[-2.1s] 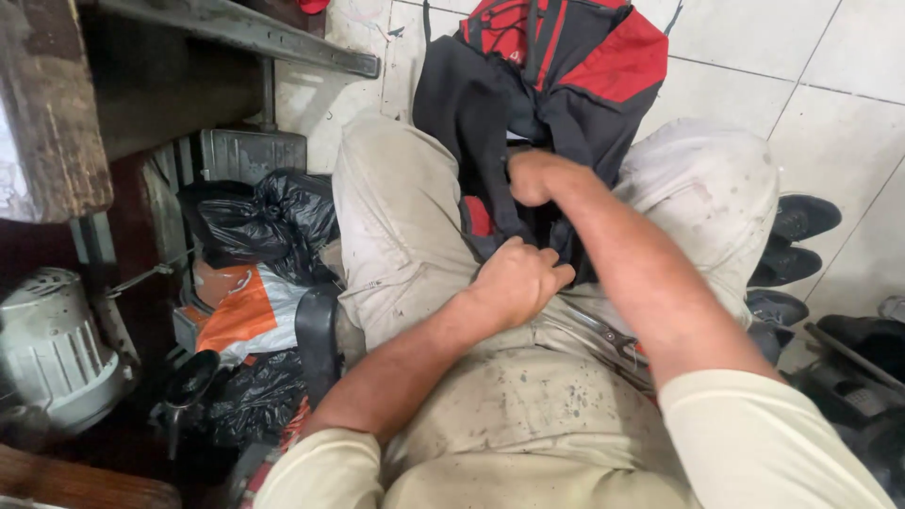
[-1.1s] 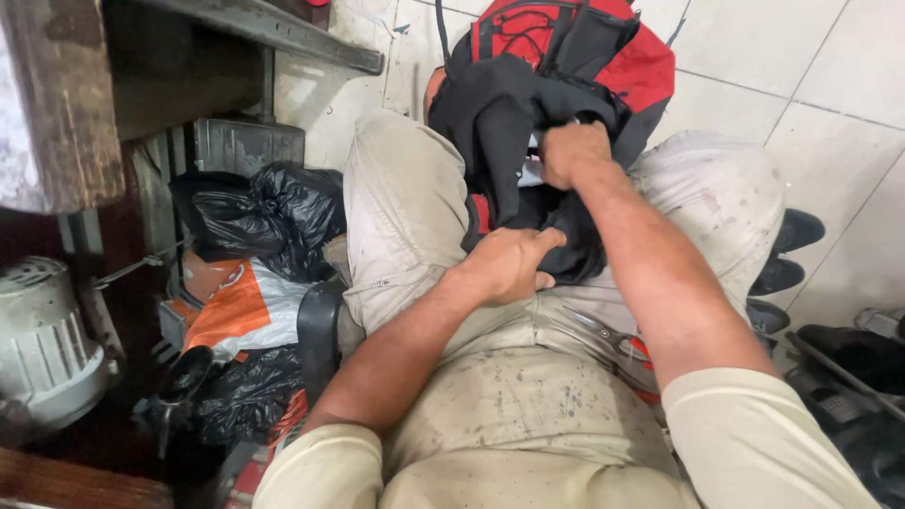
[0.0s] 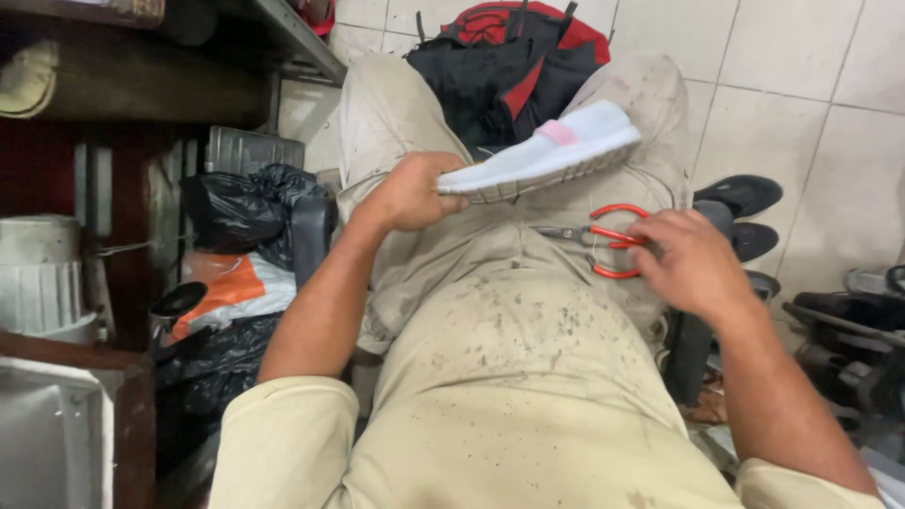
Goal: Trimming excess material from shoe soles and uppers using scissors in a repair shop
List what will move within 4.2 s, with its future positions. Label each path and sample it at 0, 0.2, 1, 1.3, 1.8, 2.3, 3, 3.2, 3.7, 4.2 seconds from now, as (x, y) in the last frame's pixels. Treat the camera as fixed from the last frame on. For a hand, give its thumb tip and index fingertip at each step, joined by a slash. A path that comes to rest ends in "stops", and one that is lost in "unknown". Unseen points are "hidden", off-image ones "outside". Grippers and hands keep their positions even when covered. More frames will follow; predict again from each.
white shoe with pink strap: (544, 156) (551, 153) (546, 150) (550, 149) (552, 150) (554, 144) (556, 145) (556, 143) (555, 142) (589, 150)
orange-handled scissors: (594, 238) (585, 235) (596, 222) (577, 199) (569, 186) (602, 209) (584, 186) (584, 187) (576, 176) (685, 210)
left hand: (464, 206)/(468, 180) (495, 207)/(496, 145) (526, 147)/(519, 148) (529, 149)/(522, 152) (529, 146)/(523, 150) (546, 138)/(549, 138) (534, 135)/(539, 146) (534, 136)/(539, 149) (537, 138)/(542, 150) (574, 187)/(568, 190)
right hand: (633, 252)/(630, 235) (593, 254)/(592, 244) (598, 243)/(611, 208) (585, 217)/(594, 188) (591, 204)/(591, 186) (616, 231)/(630, 208) (604, 205)/(616, 193) (602, 208)/(611, 188) (624, 184)/(614, 194) (677, 197)/(679, 181)

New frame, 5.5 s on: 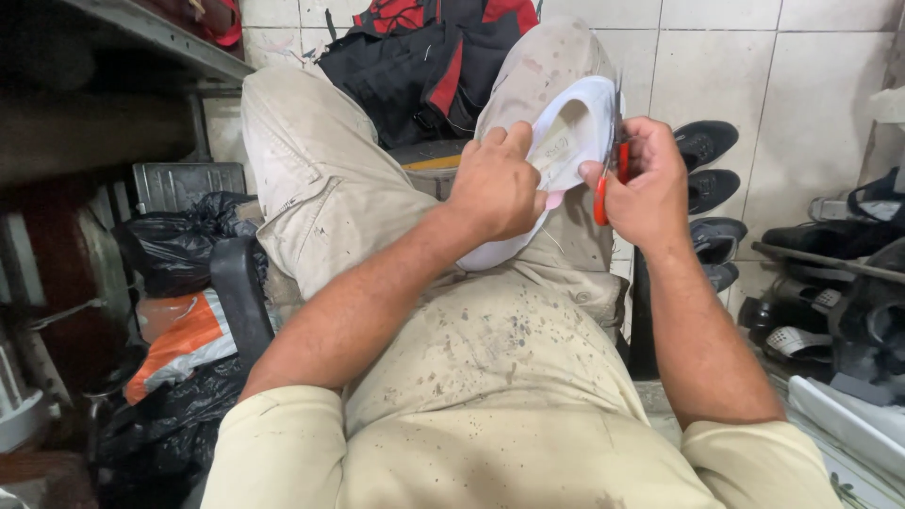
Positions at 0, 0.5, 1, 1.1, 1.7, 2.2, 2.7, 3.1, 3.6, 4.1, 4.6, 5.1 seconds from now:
red and black backpack: (424, 59) (424, 59) (424, 59) (424, 59) (424, 59) (424, 59) (424, 59) (424, 59) (424, 59) (457, 5) (448, 26) (422, 3)
white shoe with pink strap: (554, 163) (561, 159) (564, 161) (569, 160) (571, 165) (565, 164) (474, 142) (466, 117) (653, 83) (673, 126) (683, 81) (683, 81)
orange-handled scissors: (614, 156) (622, 184) (622, 181) (632, 180) (646, 170) (637, 163) (550, 247) stops
left hand: (542, 197)/(524, 192) (546, 183)/(533, 180) (542, 177)/(533, 174) (555, 163)/(546, 146) (547, 149)/(558, 156) (543, 150)/(546, 154) (449, 98)/(445, 108) (558, 65)/(545, 73) (428, 14)/(424, 52) (422, 132)/(410, 121) (414, 85)/(418, 77) (458, 178)/(465, 175)
right hand: (586, 168)/(619, 129) (626, 214)/(634, 174) (633, 205)/(653, 180) (650, 204)/(664, 178) (655, 183)/(663, 165) (649, 175)/(654, 170) (577, 281)/(567, 241) (597, 135)/(604, 124) (694, 116)/(704, 115) (688, 129)/(702, 130) (591, 25)/(597, 1) (419, 100)/(420, 118)

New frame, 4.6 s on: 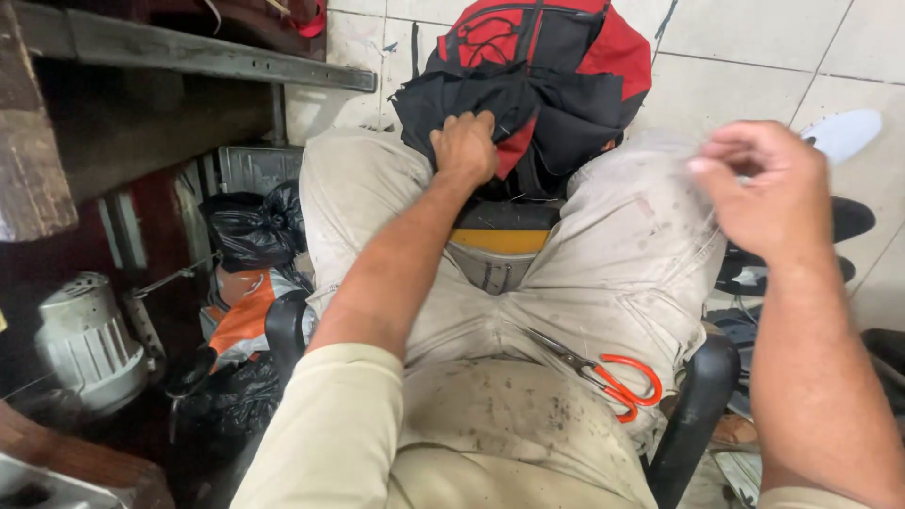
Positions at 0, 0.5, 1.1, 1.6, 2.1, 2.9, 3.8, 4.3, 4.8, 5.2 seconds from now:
red and black backpack: (530, 92) (492, 95) (504, 109) (495, 111) (504, 95) stops
white shoe with pink strap: hidden hidden hidden (496, 101) (588, 90) (544, 292) (531, 300) (520, 309) (510, 304) (513, 296)
orange-handled scissors: (601, 375) (601, 375) (601, 375) (601, 375) (601, 375) (601, 375) (602, 367) (635, 305) (710, 294) (654, 253)
left hand: (481, 145)/(488, 135) (494, 303)/(501, 303) (480, 322)/(466, 295) (482, 292)/(470, 275) (479, 245)/(423, 177) (546, 301)/(569, 275) (553, 259)/(546, 260) (553, 272)/(543, 273) (485, 208)/(490, 244) (519, 251)/(522, 254)
right hand: (690, 167)/(706, 141) (477, 190)/(474, 206) (475, 131)/(481, 122) (503, 107)/(506, 91) (610, 106)/(664, 39) (606, 307)/(625, 288) (613, 446)/(603, 397) (614, 369)/(626, 353) (648, 344)/(722, 302) (605, 298)/(641, 267)

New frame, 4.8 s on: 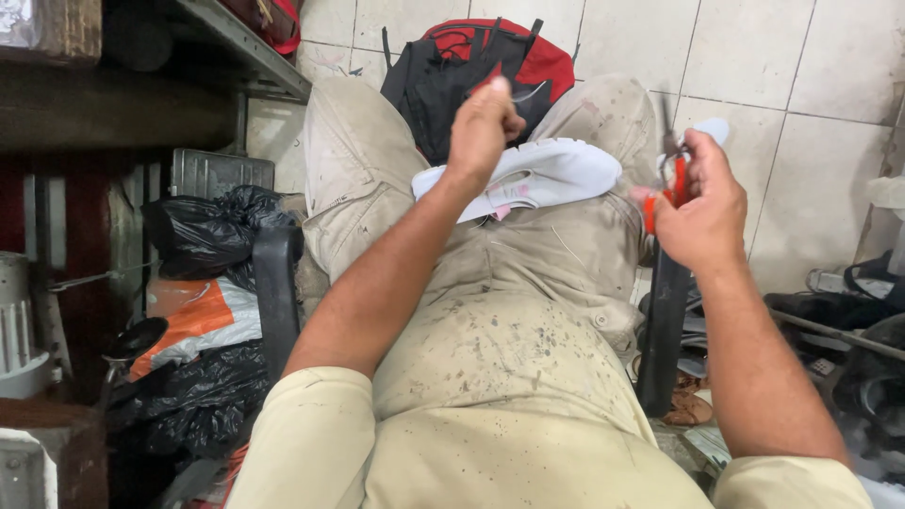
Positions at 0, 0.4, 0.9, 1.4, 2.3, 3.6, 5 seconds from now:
white shoe with pink strap: (520, 178) (522, 170) (524, 166) (528, 173) (526, 179) (531, 198) (527, 168)
orange-handled scissors: (669, 170) (621, 149) (619, 143) (619, 153) (616, 165) (627, 224) (629, 159)
left hand: (499, 79)/(502, 119) (525, 127)/(529, 127) (531, 119)/(536, 121) (540, 110)/(541, 123) (546, 121)/(548, 131) (465, 225)/(477, 194) (467, 189)/(465, 141)
right hand: (638, 191)/(686, 134) (597, 162)/(621, 132) (592, 158)/(617, 126) (595, 173)/(619, 142) (618, 179)/(627, 150) (596, 228)/(632, 198) (604, 166)/(636, 144)

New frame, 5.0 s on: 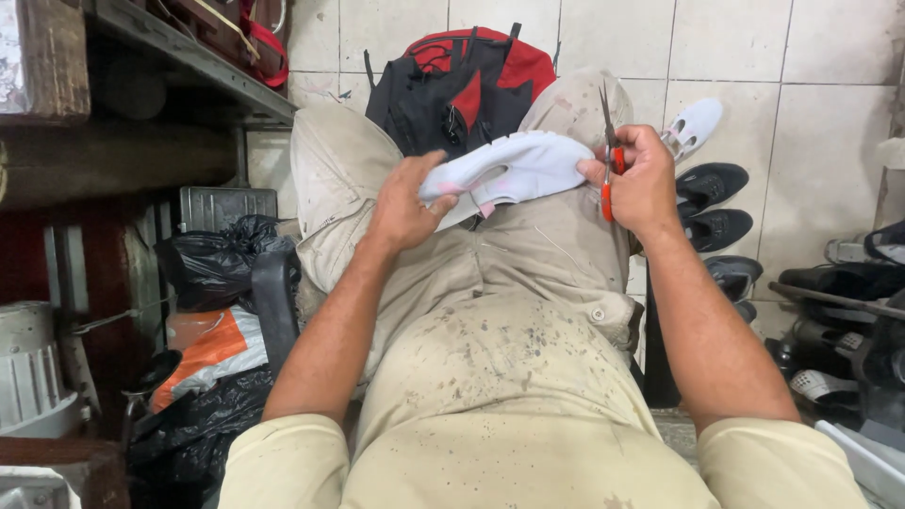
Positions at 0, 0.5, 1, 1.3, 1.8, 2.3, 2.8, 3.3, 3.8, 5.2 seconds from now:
white shoe with pink strap: (506, 173) (509, 199) (523, 208) (519, 200) (503, 184) (507, 178) (512, 177) (511, 173) (510, 171) (381, 205)
orange-handled scissors: (611, 153) (629, 134) (629, 149) (627, 156) (567, 140) (538, 226) (524, 218) (526, 214) (511, 217) (440, 219)
left hand: (451, 200)/(443, 153) (439, 210)/(445, 197) (472, 185)/(476, 179) (476, 227)/(487, 198) (457, 198)/(469, 184) (459, 205)/(461, 209) (460, 203)/(463, 205) (456, 219)/(457, 215) (455, 220)/(453, 224) (399, 254)/(388, 229)
right hand: (582, 163)/(611, 137) (597, 133)/(607, 136) (600, 130)/(611, 153) (606, 111)/(616, 125) (546, 149)/(569, 122) (548, 233)/(553, 217) (550, 207)/(544, 211) (552, 214)/(551, 207) (533, 210)/(530, 211) (432, 242)/(430, 206)

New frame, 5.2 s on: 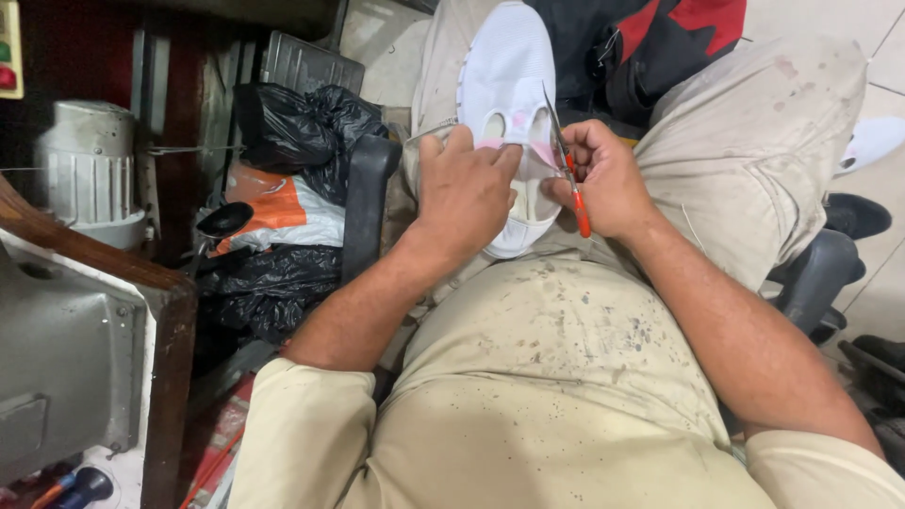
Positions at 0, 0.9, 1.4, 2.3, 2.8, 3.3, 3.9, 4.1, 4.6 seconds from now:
white shoe with pink strap: (509, 124) (511, 122) (510, 125) (507, 129) (509, 121) (513, 126) outside outside (871, 98)
orange-handled scissors: (567, 163) (564, 165) (595, 201) (675, 257) (662, 256) (694, 262) stops
left hand: (513, 188)/(511, 155) (515, 167)/(507, 173) (512, 183)/(506, 184) (477, 169)/(472, 182) (501, 169)/(504, 174) (447, 148)/(449, 153) (532, 87)/(505, 9) (545, 76)/outside (544, 54)/outside
right hand: (546, 186)/(558, 143) (545, 188)/(557, 144) (599, 231)/(614, 201) (687, 284)/(692, 250) (686, 285)/(674, 249) (534, 260)/(539, 201) outside (858, 174)/outside (808, 136)/(833, 136)

